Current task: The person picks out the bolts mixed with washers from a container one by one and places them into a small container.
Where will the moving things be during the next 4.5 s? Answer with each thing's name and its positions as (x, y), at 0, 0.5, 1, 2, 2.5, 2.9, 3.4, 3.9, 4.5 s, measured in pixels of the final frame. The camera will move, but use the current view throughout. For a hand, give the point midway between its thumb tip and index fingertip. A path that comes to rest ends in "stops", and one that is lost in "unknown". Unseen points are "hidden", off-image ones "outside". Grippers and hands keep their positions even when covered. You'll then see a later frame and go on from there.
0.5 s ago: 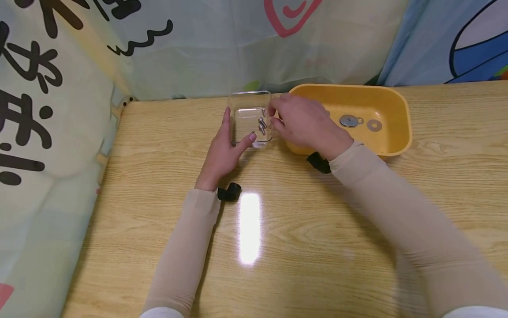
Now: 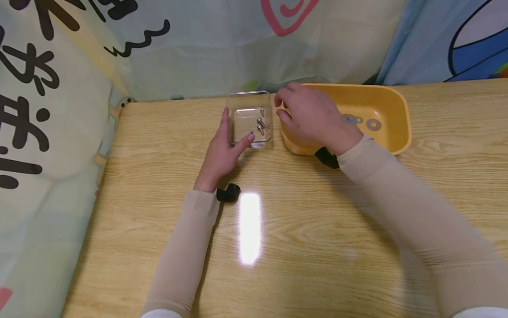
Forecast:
right hand: (293, 113) (304, 105) (313, 98) (321, 104) (319, 111) (321, 114) stops

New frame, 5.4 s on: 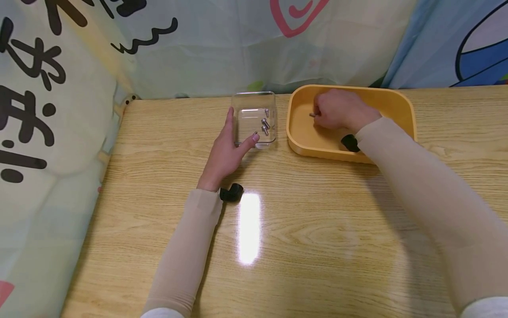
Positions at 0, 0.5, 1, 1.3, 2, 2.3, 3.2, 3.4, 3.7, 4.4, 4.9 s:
small silver bolt: (314, 116) (315, 113) (315, 110) (315, 109) (310, 109) (307, 112) (295, 118) (292, 119) (289, 123) (279, 128) (273, 131)
right hand: (328, 120) (328, 118) (328, 116) (329, 115) (325, 115) (323, 117) (314, 124) (311, 125) (308, 126) (300, 131) (293, 134)

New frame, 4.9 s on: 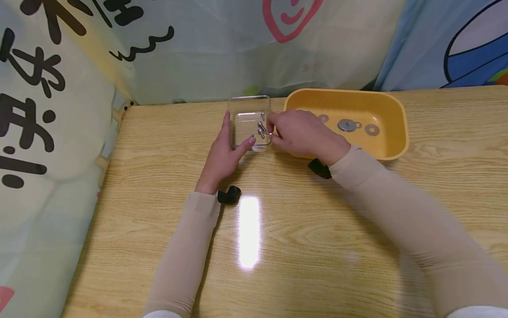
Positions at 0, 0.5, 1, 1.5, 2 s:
small silver bolt: (269, 133) (266, 134) (264, 135) (235, 144) (235, 144)

